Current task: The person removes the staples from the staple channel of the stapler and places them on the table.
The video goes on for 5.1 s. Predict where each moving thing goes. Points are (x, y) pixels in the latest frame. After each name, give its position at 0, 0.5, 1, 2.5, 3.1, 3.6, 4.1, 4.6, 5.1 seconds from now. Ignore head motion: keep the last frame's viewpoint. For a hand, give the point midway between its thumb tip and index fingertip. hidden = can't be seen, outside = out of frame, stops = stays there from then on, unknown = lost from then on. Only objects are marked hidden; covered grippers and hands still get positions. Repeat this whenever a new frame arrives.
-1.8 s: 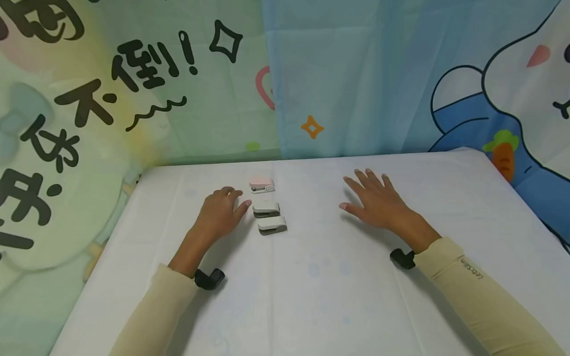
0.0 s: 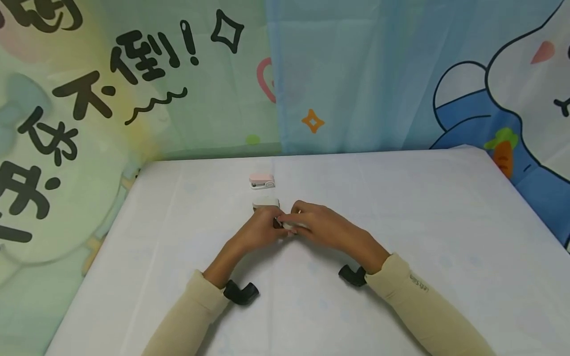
white mini stapler: (287, 224) (294, 229) (299, 230) (296, 235) (296, 235) (294, 237) (305, 235) stops
strip of staples: hidden hidden hidden hidden hidden (295, 234) (303, 208) (298, 183) (301, 188)
left hand: (302, 228) (301, 232) (301, 232) (305, 235) (307, 237) (305, 238) (303, 240) stops
right hand: (298, 224) (303, 225) (315, 221) (312, 231) (313, 235) (313, 233) (320, 210) (314, 183) (315, 187)

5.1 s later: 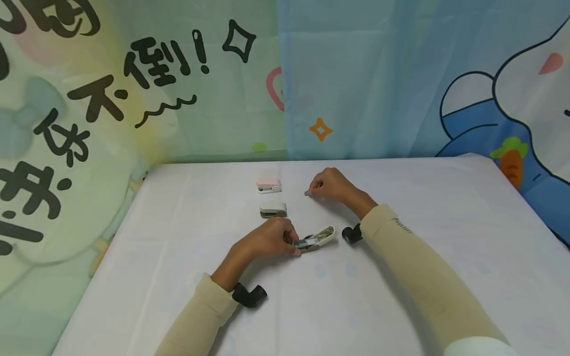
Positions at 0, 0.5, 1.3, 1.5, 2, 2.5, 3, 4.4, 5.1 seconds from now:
white mini stapler: (313, 240) (315, 240) (319, 240) (326, 240) (341, 219) (359, 197) (377, 194) (387, 192) (387, 192)
right hand: (321, 192) (329, 193) (325, 192) (325, 205) (348, 215) (365, 188) (382, 184) (384, 175) (337, 184)

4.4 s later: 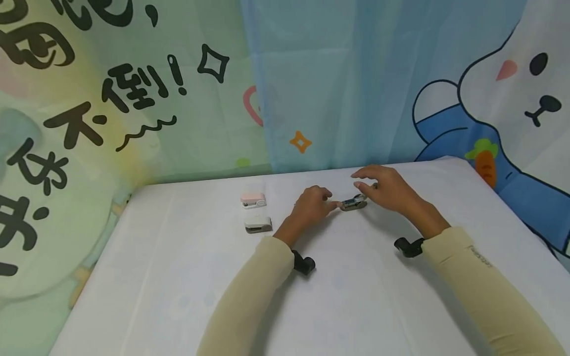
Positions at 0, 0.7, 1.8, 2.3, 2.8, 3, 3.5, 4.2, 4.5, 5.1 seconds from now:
white mini stapler: (258, 224) hidden (254, 220) (268, 225) (282, 236) (282, 236) (288, 238) (292, 239) (291, 240) (281, 243)
left hand: (345, 199) (301, 199) (266, 223) (277, 228) (294, 239) stops
right hand: (363, 182) (317, 193) (267, 220) (278, 225) (288, 238) (290, 235) (302, 231) (321, 231) (305, 222) (294, 237)

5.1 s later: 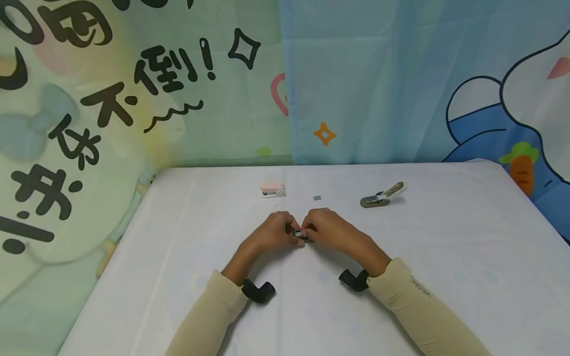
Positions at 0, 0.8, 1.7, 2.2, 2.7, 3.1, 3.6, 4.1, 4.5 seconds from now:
white mini stapler: (300, 235) (298, 234) (295, 234) (309, 233) (314, 231) stops
strip of staples: hidden hidden (297, 233) (303, 215) (317, 202) (317, 205) stops
right hand: (314, 230) (315, 234) (314, 234) (319, 216) (332, 204) (332, 204) (332, 206) (335, 199) (333, 217)

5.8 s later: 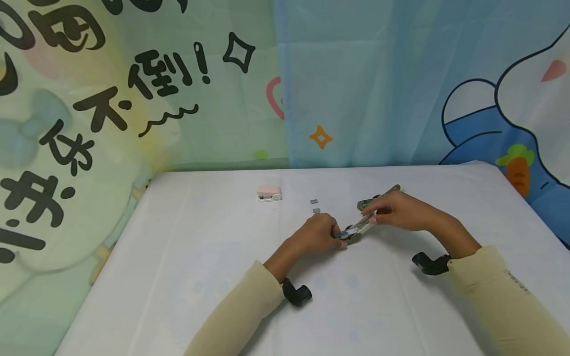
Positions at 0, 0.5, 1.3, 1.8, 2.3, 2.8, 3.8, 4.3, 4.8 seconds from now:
white mini stapler: (355, 229) (373, 221) stops
pink mini stapler: (269, 193) (269, 193) (269, 193) (269, 193) (268, 192) (267, 191) (276, 200) (290, 216) (304, 233)
left hand: (351, 240) (367, 230) (371, 223) (339, 187) (294, 183) (277, 187) (285, 202) (297, 218) (311, 234)
right hand: (374, 217) (394, 211) (390, 193) (344, 173) (303, 175) (285, 186) (290, 200) (302, 216) (313, 232)

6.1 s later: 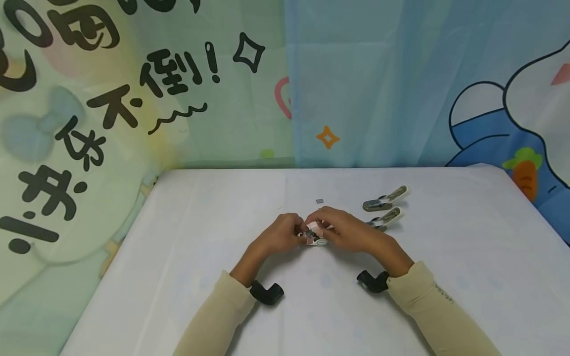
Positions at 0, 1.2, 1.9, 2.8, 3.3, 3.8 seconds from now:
right hand: (323, 225) (330, 232) (331, 233) (331, 225) (331, 212) (333, 214)

